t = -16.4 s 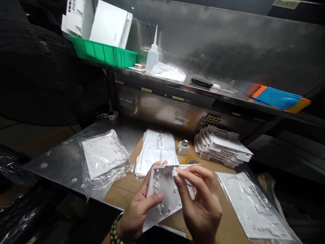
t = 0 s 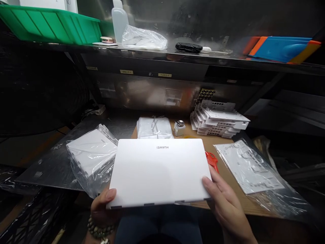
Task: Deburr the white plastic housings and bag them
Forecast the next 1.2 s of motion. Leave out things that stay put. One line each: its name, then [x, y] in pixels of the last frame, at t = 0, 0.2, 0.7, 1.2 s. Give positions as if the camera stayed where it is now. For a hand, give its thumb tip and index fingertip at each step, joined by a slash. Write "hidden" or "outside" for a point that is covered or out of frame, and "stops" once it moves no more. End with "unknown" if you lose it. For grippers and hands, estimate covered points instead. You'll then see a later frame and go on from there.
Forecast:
white plastic housing: [160, 171] [155, 164] [158, 164] [161, 165]
left hand: [110, 181]/[129, 164] [118, 189]/[127, 165] [120, 183]/[128, 161] [122, 183]/[132, 163]
right hand: [204, 177]/[198, 158] [192, 177]/[196, 155] [193, 175]/[188, 158] [199, 180]/[197, 160]

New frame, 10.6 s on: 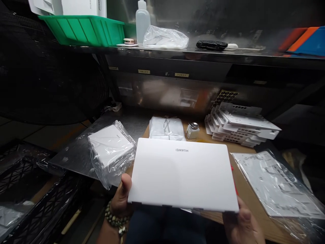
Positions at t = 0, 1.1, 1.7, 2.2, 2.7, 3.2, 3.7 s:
white plastic housing: [183, 174] [172, 171] [169, 171] [185, 173] [188, 180] [186, 174] [163, 161]
left hand: [123, 171]/[146, 171] [133, 163]/[146, 160] [151, 172]/[152, 167] [161, 182]/[168, 175] [136, 180]/[160, 177] [151, 153]/[170, 152] [140, 150]/[155, 141]
right hand: [238, 210]/[223, 188] [228, 206]/[216, 186] [257, 194]/[236, 191] [221, 182]/[223, 166] [222, 197]/[220, 189] [225, 199]/[222, 190] [235, 178]/[238, 169]

